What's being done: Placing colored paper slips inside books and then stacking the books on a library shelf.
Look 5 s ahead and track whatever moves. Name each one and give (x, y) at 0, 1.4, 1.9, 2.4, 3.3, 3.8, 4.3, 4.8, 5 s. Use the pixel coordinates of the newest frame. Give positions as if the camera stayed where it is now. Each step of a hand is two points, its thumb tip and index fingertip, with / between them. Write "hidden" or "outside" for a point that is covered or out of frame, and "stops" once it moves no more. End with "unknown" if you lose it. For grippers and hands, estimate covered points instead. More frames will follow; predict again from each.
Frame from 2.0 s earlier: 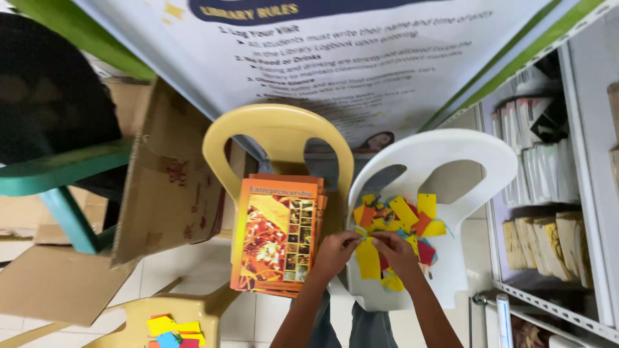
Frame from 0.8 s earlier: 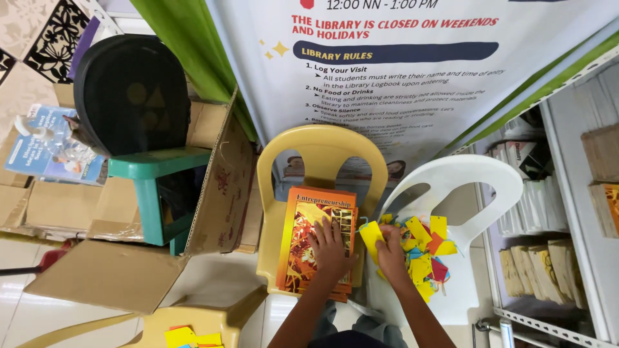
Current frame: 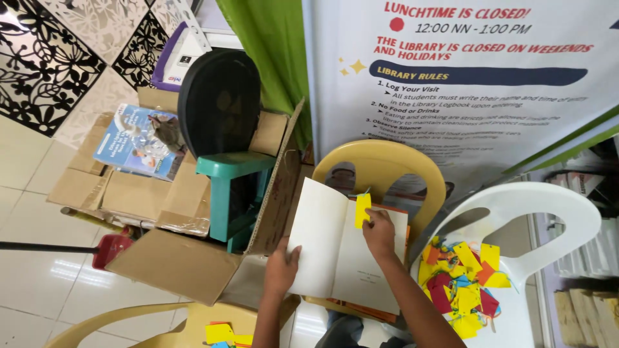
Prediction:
orange Entrepreneurship book: (350, 249) (363, 244) (359, 240) (364, 238) (503, 236) outside outside outside outside
left hand: (300, 248)/(293, 238) (337, 256)/(321, 238) (338, 250)/(324, 229) (355, 252)/(341, 226) (506, 250)/(494, 224) outside outside outside outside
right hand: (365, 221)/(367, 210) (421, 218)/(410, 219) (383, 230)/(390, 218) (384, 236)/(392, 220) (563, 303)/(563, 277) outside outside outside outside

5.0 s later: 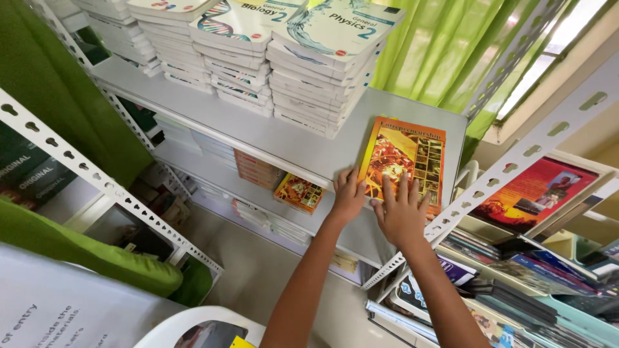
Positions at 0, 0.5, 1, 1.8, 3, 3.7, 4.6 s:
left hand: (364, 183)/(357, 167) (349, 197)/(339, 181) (264, 336)/(250, 320) outside outside outside outside
right hand: (372, 203)/(385, 176) (348, 228)/(353, 198) (283, 343)/(274, 315) (263, 342)/(257, 323) outside outside outside

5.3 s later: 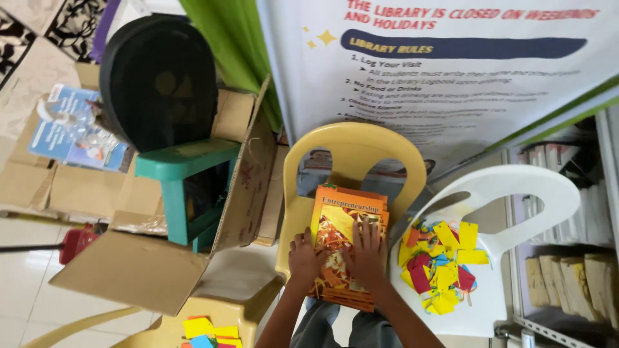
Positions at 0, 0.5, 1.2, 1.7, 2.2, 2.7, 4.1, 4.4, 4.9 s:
orange Entrepreneurship book: (348, 242) (351, 242) (411, 228) (616, 286) outside outside outside outside outside
left hand: (329, 254)/(306, 228) (338, 248)/(319, 225) (404, 255)/(390, 202) outside/(616, 250) outside outside outside outside outside
right hand: (343, 245)/(357, 222) (346, 247)/(362, 222) (444, 242)/(465, 221) outside outside outside outside outside outside

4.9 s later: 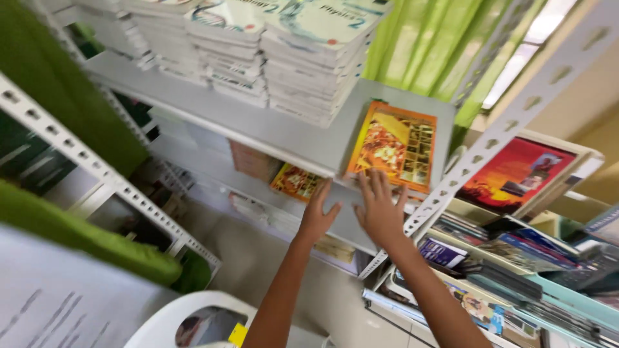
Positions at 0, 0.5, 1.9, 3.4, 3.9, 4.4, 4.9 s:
left hand: (340, 203)/(329, 178) outside/(231, 333) outside outside outside outside outside
right hand: (357, 204)/(365, 173) outside/(269, 318) outside outside outside outside outside

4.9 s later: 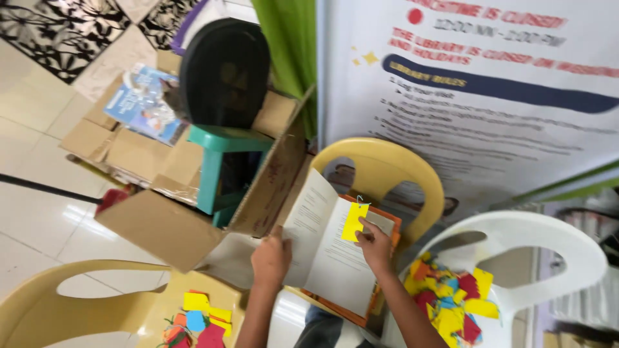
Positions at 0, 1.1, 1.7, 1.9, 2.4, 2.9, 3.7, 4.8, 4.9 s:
orange Entrepreneurship book: (331, 249) (307, 243) (327, 253) (329, 251) (336, 234) (425, 235) outside outside outside
yellow paper slip: (355, 222) (321, 209) hidden hidden hidden hidden hidden hidden hidden
left hand: (290, 240)/(279, 229) (259, 226)/(250, 231) (306, 245)/(292, 233) (306, 249)/(292, 231) (317, 244)/(316, 210) (390, 242)/(392, 207) outside outside outside
right hand: (356, 233)/(359, 218) (322, 220)/(327, 207) (372, 229)/(362, 227) (392, 241)/(383, 243) (357, 243)/(363, 235) (435, 301)/(435, 276) outside outside outside

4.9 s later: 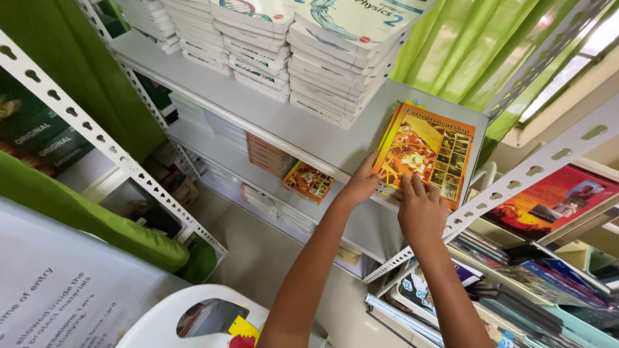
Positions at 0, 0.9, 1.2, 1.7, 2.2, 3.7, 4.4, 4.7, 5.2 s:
left hand: (377, 176)/(376, 149) (227, 319)/(205, 302) outside outside outside outside outside outside outside
right hand: (403, 197)/(408, 177) (250, 334)/(234, 302) outside/(232, 328) outside/(221, 340) outside outside outside outside outside

